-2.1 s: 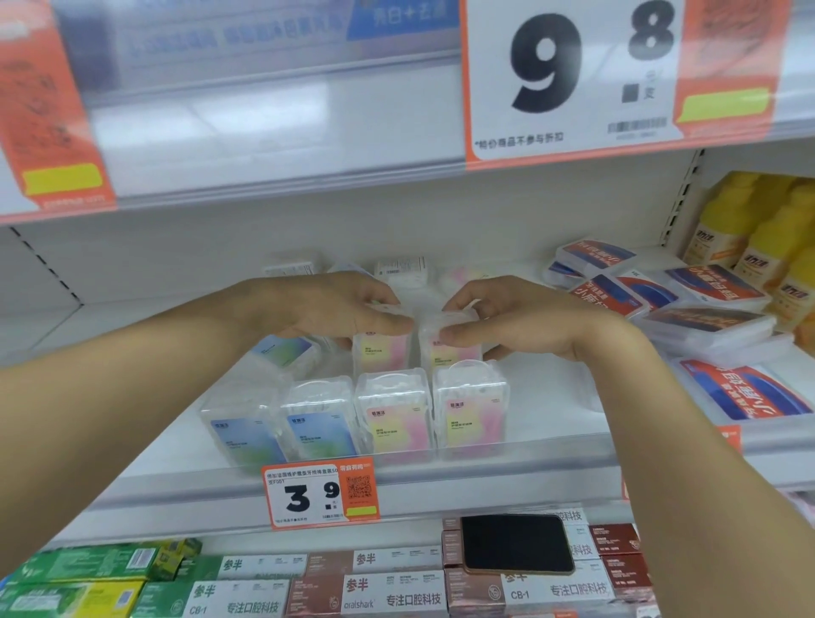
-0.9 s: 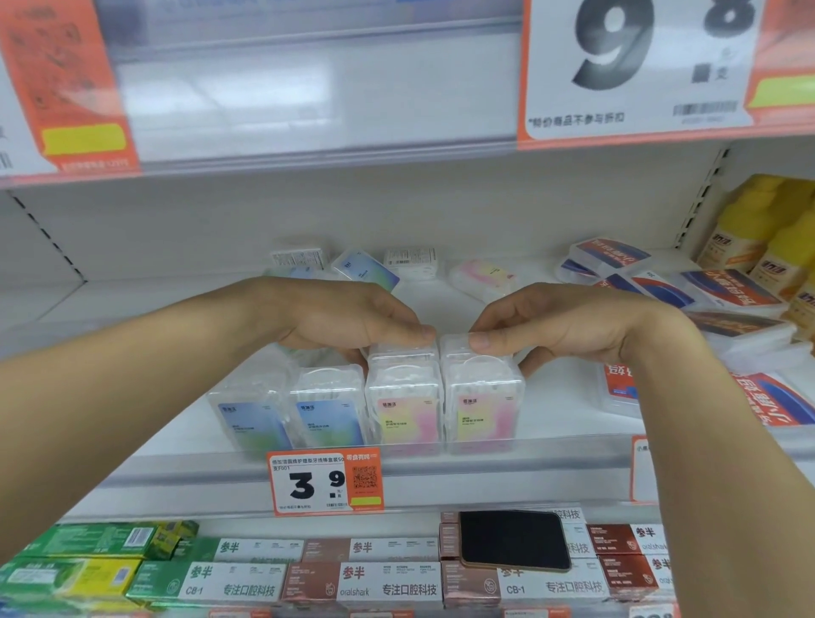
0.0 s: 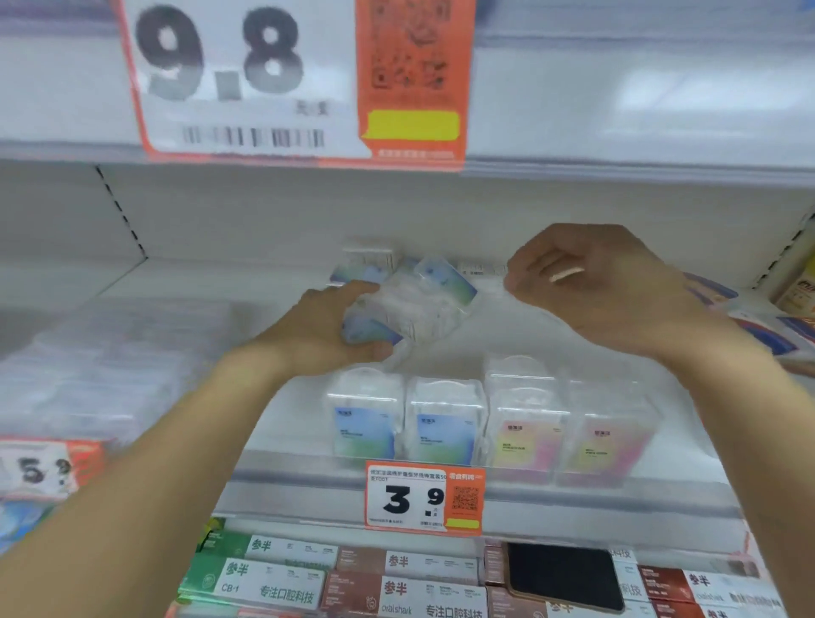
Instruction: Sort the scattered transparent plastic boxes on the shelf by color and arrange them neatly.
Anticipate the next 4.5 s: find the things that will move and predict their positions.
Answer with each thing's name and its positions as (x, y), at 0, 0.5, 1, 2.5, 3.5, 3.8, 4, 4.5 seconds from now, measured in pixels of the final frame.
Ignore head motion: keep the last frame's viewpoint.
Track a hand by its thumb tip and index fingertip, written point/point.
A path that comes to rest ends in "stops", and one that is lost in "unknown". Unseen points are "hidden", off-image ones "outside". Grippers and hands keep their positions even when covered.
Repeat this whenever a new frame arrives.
clear box with blue-green label: (373, 330) (324, 344) (323, 337) (357, 343) (371, 370) (371, 367) stops
clear box with blue-green label: (446, 282) (412, 280) (427, 266) (435, 348) (445, 374) (444, 366) stops
clear box with blue-green label: hidden hidden hidden (270, 311) (270, 311) (270, 311) (270, 311) (302, 313)
clear box with blue-green label: (414, 303) (414, 303) (414, 303) (414, 303) (414, 303) (414, 303) (414, 303) (394, 300)
left hand: (400, 352)/(382, 290) (349, 356)/(334, 309) (363, 378)/(322, 297) (354, 295)/(365, 323) (370, 349)/(378, 372) (370, 336)/(380, 367) (337, 292)/(355, 334) (322, 339)/(308, 296)
right hand: (507, 276)/(509, 273) (379, 325)/(395, 269) (406, 280)/(424, 237) (428, 321)/(424, 317) (440, 373)/(436, 375) (410, 304)/(419, 305) (387, 324)/(397, 256) (409, 305)/(392, 273)

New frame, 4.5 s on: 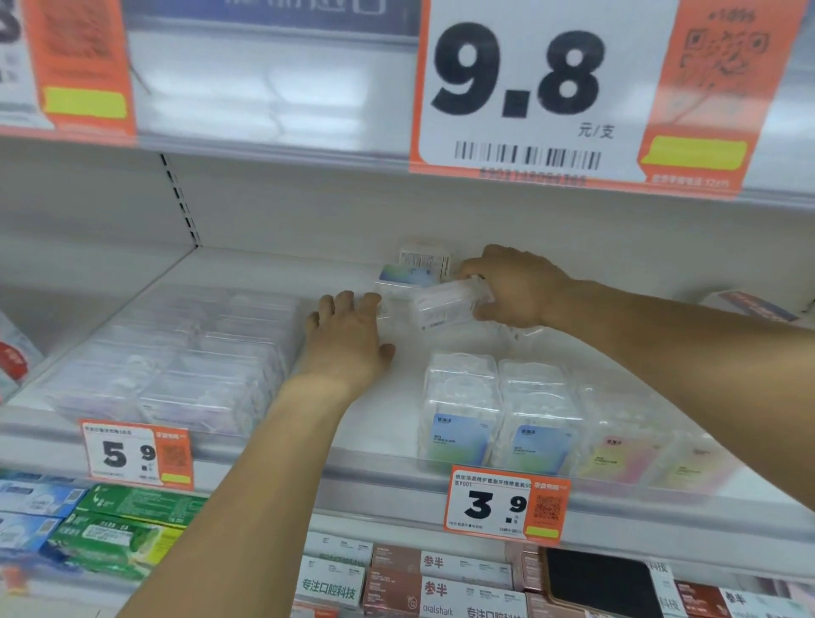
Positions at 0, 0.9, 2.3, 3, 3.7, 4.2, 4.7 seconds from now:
clear box with blue-green label: (374, 312) (393, 298) (425, 323) (458, 346) stops
clear box with blue-green label: (452, 303) (499, 304) (528, 309) (528, 352) stops
left hand: (388, 339)/(373, 295) (436, 326)/(386, 273) (431, 326)/(444, 280) (450, 323)/(474, 324) (453, 325)/(474, 327) (404, 298)/(398, 284) (428, 299)/(410, 248)
right hand: (475, 310)/(457, 277) (530, 313)/(510, 297) (529, 284)/(519, 266) (533, 352)/(516, 352) (501, 291)/(508, 315) (445, 288)/(478, 257) (461, 289)/(477, 273)

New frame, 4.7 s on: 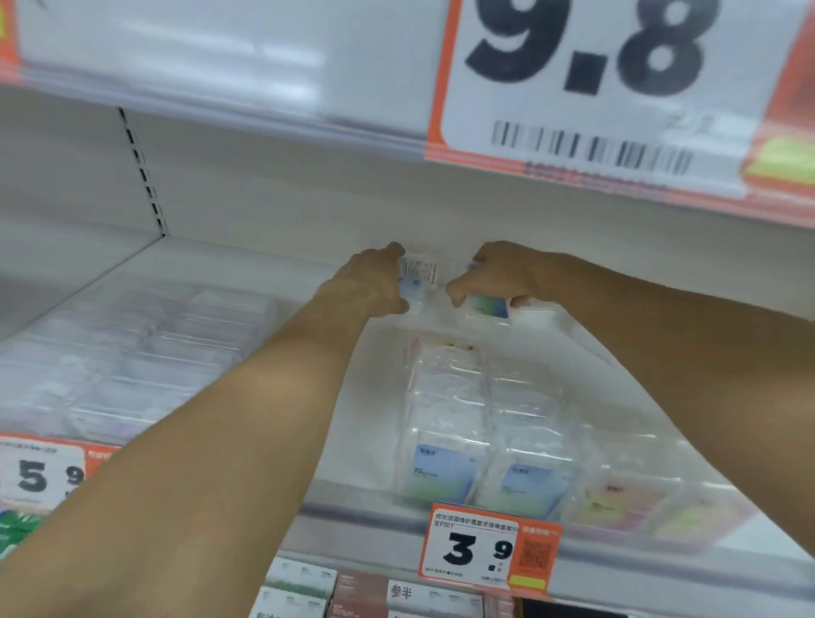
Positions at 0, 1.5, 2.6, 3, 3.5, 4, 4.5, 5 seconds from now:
clear box with blue-green label: (407, 288) (447, 327) (454, 338) stops
clear box with blue-green label: (486, 303) (510, 332) (520, 349) stops
clear box with pink-yellow label: (420, 269) (420, 269) (420, 269) (420, 269) (420, 269) (414, 282) (443, 218) (685, 360)
clear box with pink-yellow label: (446, 344) (446, 344) (446, 344) (446, 344) (454, 304) (547, 279) (629, 285) outside
left hand: (414, 310)/(397, 255) (441, 286)/(455, 318) (448, 315)/(464, 341) (454, 314)/(466, 341) (388, 294)/(390, 315) (399, 294)/(400, 259) (466, 241)/(413, 193) (664, 332)/(650, 287)
right hand: (450, 303)/(467, 286) (511, 309)/(498, 323) (517, 341)/(523, 364) (519, 290)/(512, 324) (421, 303)/(456, 304) (533, 257)/(532, 256) (657, 234)/(628, 267) outside/(799, 352)

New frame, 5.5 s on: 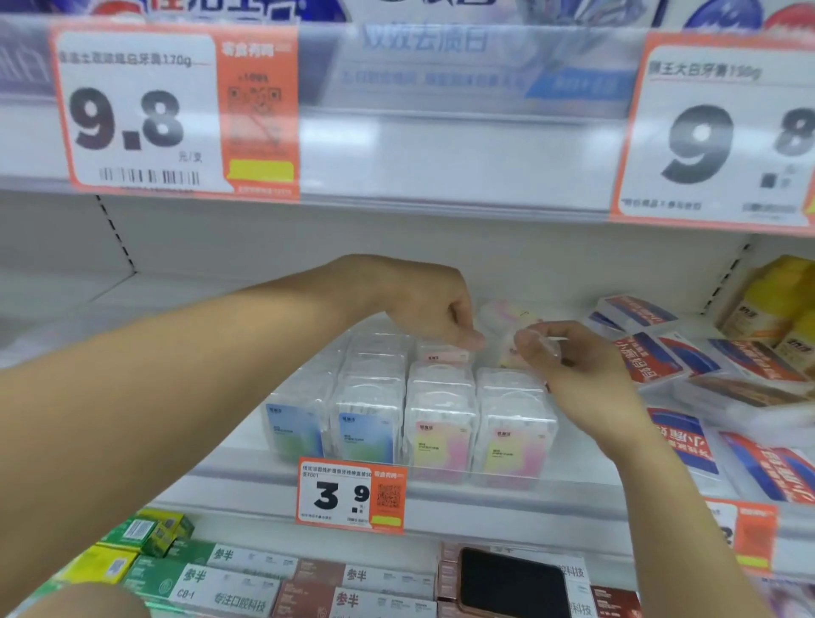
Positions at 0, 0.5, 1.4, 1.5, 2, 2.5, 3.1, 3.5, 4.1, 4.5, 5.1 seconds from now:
clear box with pink-yellow label: (525, 349) (506, 361) stops
clear box with pink-yellow label: (437, 301) (437, 301) (437, 301) (437, 301) (444, 304) (440, 297) (483, 251) (481, 268) (473, 304) (443, 331) (446, 336)
clear box with pink-yellow label: (507, 317) (507, 317) (507, 317) (507, 317) (533, 320) (539, 346) (556, 292) (529, 292) (533, 313) (509, 334) (508, 337)
left hand: (487, 341)/(463, 343) (476, 341)/(465, 345) (470, 293)/(454, 301) (456, 282)/(443, 284) (441, 306)/(420, 290) (459, 263)/(438, 282) (477, 228)/(474, 248) (473, 286)/(486, 252) (477, 287)/(498, 268) (442, 332)/(469, 323) (475, 328)/(466, 337)
right hand: (521, 330)/(523, 334) (526, 335)/(507, 352) (540, 308)/(536, 310) (533, 319)/(533, 291) (533, 336)/(568, 288) (552, 325)/(552, 303) (571, 292)/(593, 259) (544, 291)/(559, 260) (536, 307)/(550, 273) (508, 325)/(511, 308) (517, 307)/(511, 317)

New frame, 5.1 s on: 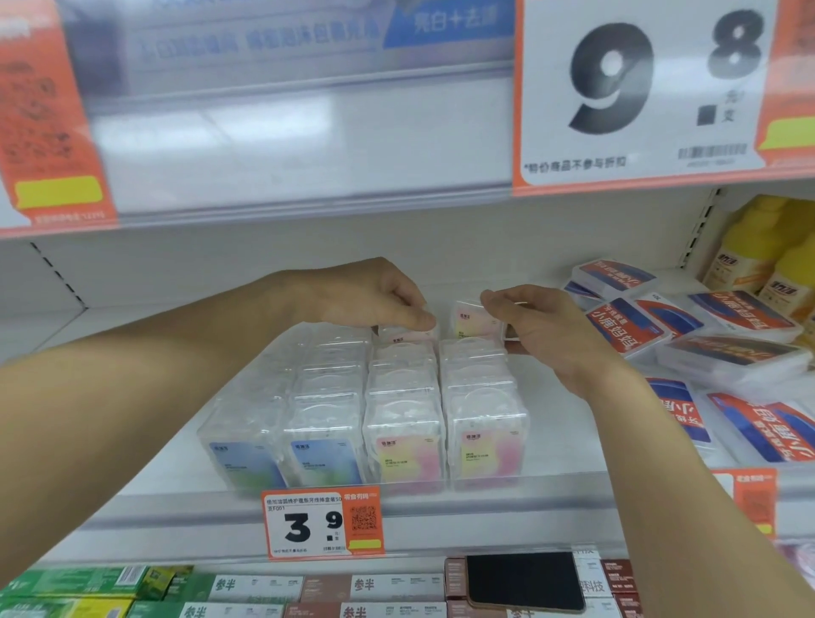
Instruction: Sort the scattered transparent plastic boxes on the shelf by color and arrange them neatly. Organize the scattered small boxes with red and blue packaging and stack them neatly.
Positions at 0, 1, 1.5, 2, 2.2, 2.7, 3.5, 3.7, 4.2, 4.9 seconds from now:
red and blue floss box: (679, 413) (679, 413) (679, 413) (679, 413) (679, 413) (679, 413) (653, 379) (651, 386) (637, 375) (657, 399)
red and blue floss box: (733, 357) (733, 357) (733, 357) (733, 357) (733, 357) (733, 357) (667, 326) (677, 341) (668, 328) (631, 289)
red and blue floss box: (742, 312) (742, 312) (742, 312) (742, 312) (742, 312) (742, 312) (748, 292) (749, 293) (669, 284) (677, 292)
red and blue floss box: (670, 316) (670, 316) (670, 316) (670, 316) (670, 316) (670, 316) (670, 316) (670, 316) (670, 316) (633, 324)
left hand: (437, 322)/(430, 332) (408, 291)/(405, 317) unknown
right hand: (480, 292)/(477, 302) (472, 309)/(461, 327) (452, 317)/(451, 332) (460, 309)/(449, 330) (513, 276)/(510, 280) (784, 453)/outside (652, 345)/(706, 280) (667, 369)/(697, 291) (677, 309)/(669, 278) (657, 280)/(667, 249)

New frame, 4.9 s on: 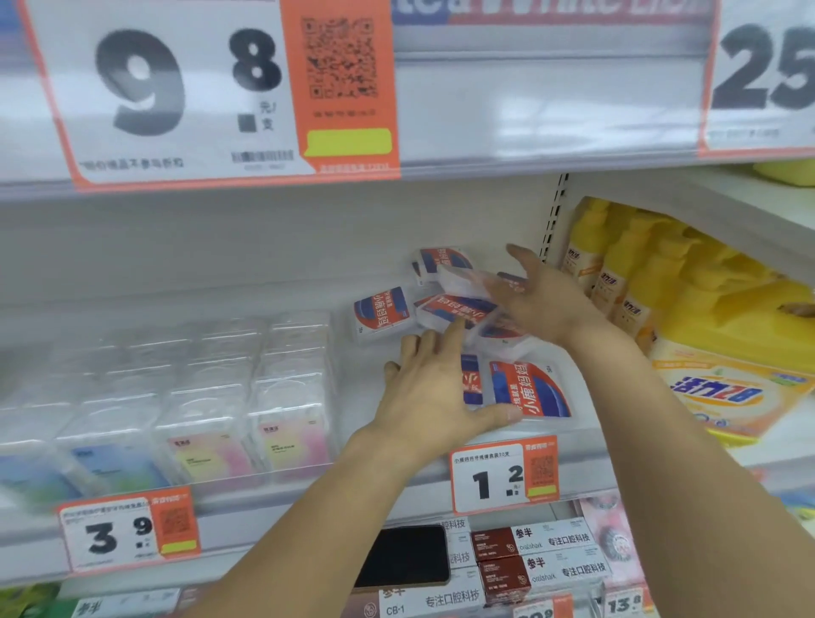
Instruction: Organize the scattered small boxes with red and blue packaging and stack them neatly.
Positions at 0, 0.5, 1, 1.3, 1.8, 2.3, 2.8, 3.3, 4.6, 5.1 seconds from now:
red and blue floss box: (463, 381) (453, 400) (466, 391) (456, 396) (468, 413) (472, 413) (460, 414) stops
red and blue floss box: (530, 389) (526, 389) (541, 366) (539, 380) (533, 397) (539, 402) stops
red and blue floss box: (466, 282) (481, 293) stops
red and blue floss box: (455, 313) (457, 319) (457, 319) (457, 319) (457, 319) (457, 319) (479, 313) (456, 348) (410, 359) (404, 348)
red and blue floss box: (504, 335) (504, 335) (504, 335) (504, 335) (504, 335) (504, 335) (550, 333) (556, 328) (532, 346) (533, 347)
left hand: (521, 406)/(470, 312) (485, 415)/(447, 363) (469, 412)/(470, 329) (437, 412)/(477, 374) (457, 420)/(472, 399) (493, 418)/(489, 378) (505, 326)/(471, 279) (475, 376)/(464, 313) (425, 374)/(460, 336) (429, 348)/(424, 316)
right hand: (483, 273)/(503, 244) (504, 397)/(553, 358) (557, 332)/(588, 342) (540, 374)/(563, 369) (532, 398)/(536, 368) (544, 412)/(551, 377) (526, 335)/(541, 302) (527, 327)/(544, 293) (514, 349)/(522, 319) (515, 348)/(523, 316)

